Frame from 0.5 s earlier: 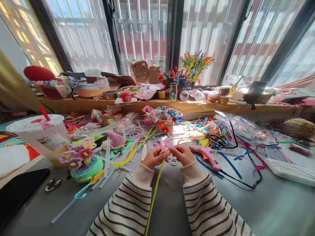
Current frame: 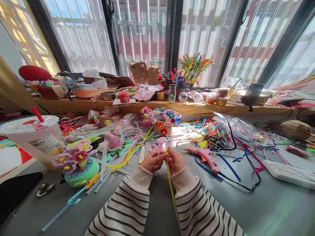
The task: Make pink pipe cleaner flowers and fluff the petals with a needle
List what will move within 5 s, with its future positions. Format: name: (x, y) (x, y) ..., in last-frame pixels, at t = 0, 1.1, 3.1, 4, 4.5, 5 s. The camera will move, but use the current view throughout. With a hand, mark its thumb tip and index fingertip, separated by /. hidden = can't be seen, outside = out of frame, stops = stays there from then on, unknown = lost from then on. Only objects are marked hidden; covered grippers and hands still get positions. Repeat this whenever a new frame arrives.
long yellow pipe cleaner: (173, 195) (150, 203) (173, 202) (150, 202) (149, 205) (149, 205)
pink pipe cleaner flower: (162, 142) (158, 142) (161, 144) (156, 141) (155, 141) (159, 143)
left hand: (167, 154)/(166, 157) (166, 151)/(165, 156) (168, 156)/(168, 159) (162, 151)/(163, 152) (161, 150)/(163, 153) (164, 154)/(164, 157)
right hand: (169, 146)/(167, 152) (168, 148)/(169, 152) (169, 147)/(165, 149) (175, 167)/(176, 168) (166, 168)/(172, 174) (164, 175)/(176, 177)

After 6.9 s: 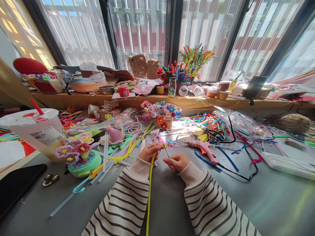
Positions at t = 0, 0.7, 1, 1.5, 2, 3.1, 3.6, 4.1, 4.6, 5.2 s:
long yellow pipe cleaner: (150, 193) (149, 188) (149, 189) (149, 188) (149, 187) (147, 189) (149, 182) (150, 185) stops
pink pipe cleaner flower: (156, 134) (154, 134) (154, 134) (153, 135) (153, 135) (153, 137) (149, 131) (156, 133) stops
left hand: (162, 145)/(162, 148) (161, 146)/(160, 150) (161, 147)/(160, 150) (161, 147)/(160, 150) (161, 146)/(161, 149) (162, 148)/(162, 152) (156, 140)/(157, 143) (162, 143)/(164, 144) (163, 145)/(162, 146) (162, 146)/(160, 145)

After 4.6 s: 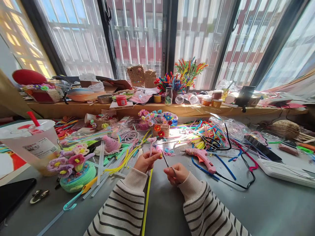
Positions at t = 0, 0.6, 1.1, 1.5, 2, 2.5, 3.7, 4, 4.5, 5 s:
long yellow pipe cleaner: (148, 196) (147, 198) (147, 199) (147, 200) (147, 201) stops
pink pipe cleaner flower: (152, 141) (151, 141) (151, 141) (151, 141) (151, 141) (144, 140) (158, 151) stops
left hand: (161, 154)/(160, 155) (160, 155)/(158, 154) (160, 154)/(159, 155) (160, 154)/(159, 155) (160, 154)/(158, 154) (155, 151)/(155, 149) (164, 158)/(161, 155) (160, 155)/(159, 153) stops
right hand: (165, 168)/(174, 181) (158, 172)/(169, 178) (157, 173)/(169, 179) (158, 172)/(168, 179) (159, 171)/(168, 179) (167, 165)/(173, 165) (164, 160)/(164, 156) (162, 157)/(160, 155) stops

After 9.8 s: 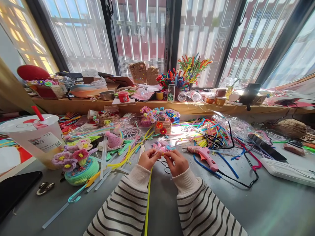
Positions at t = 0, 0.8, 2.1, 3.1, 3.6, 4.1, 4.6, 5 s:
small yellow pipe cleaner coil: hidden hidden hidden (165, 154) (172, 145) (168, 156) (163, 166) (160, 174)
left hand: (163, 152)/(161, 157) (164, 154)/(161, 157) (162, 150)/(159, 152) (165, 155)/(163, 153) (163, 152)/(163, 152) (163, 154)/(164, 152) (162, 154)/(164, 152) (158, 151)/(158, 148)
right hand: (166, 156)/(163, 155) (166, 156)/(163, 157) (172, 149)/(171, 149) (167, 153)/(165, 154) (175, 148)/(174, 147) (169, 152)/(168, 151) (168, 152)/(166, 152) (162, 169)/(161, 171)

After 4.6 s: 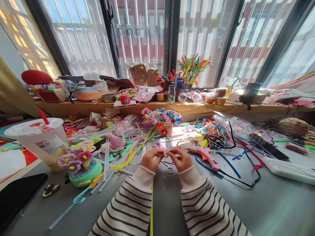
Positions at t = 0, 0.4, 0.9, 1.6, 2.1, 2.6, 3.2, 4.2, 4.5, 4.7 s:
pink pipe cleaner flower: (162, 150) (157, 148) (157, 147) (157, 147) (157, 147) (156, 146) stops
small yellow pipe cleaner coil: (165, 166) (162, 174) (164, 173) stops
left hand: (164, 155)/(166, 152) (160, 151)/(160, 148) (160, 151)/(159, 148) (159, 150)/(159, 149) (160, 150)/(160, 149) (159, 149)/(158, 156) (160, 150)/(155, 157) (157, 148)/(155, 158) stops
right hand: (170, 153)/(168, 153) (164, 169)/(164, 171) (197, 157)/(195, 155) (201, 154)/(208, 155) (202, 154)/(209, 152) (201, 153)/(206, 155) (201, 155)/(207, 153) (205, 155)/(212, 151) stops

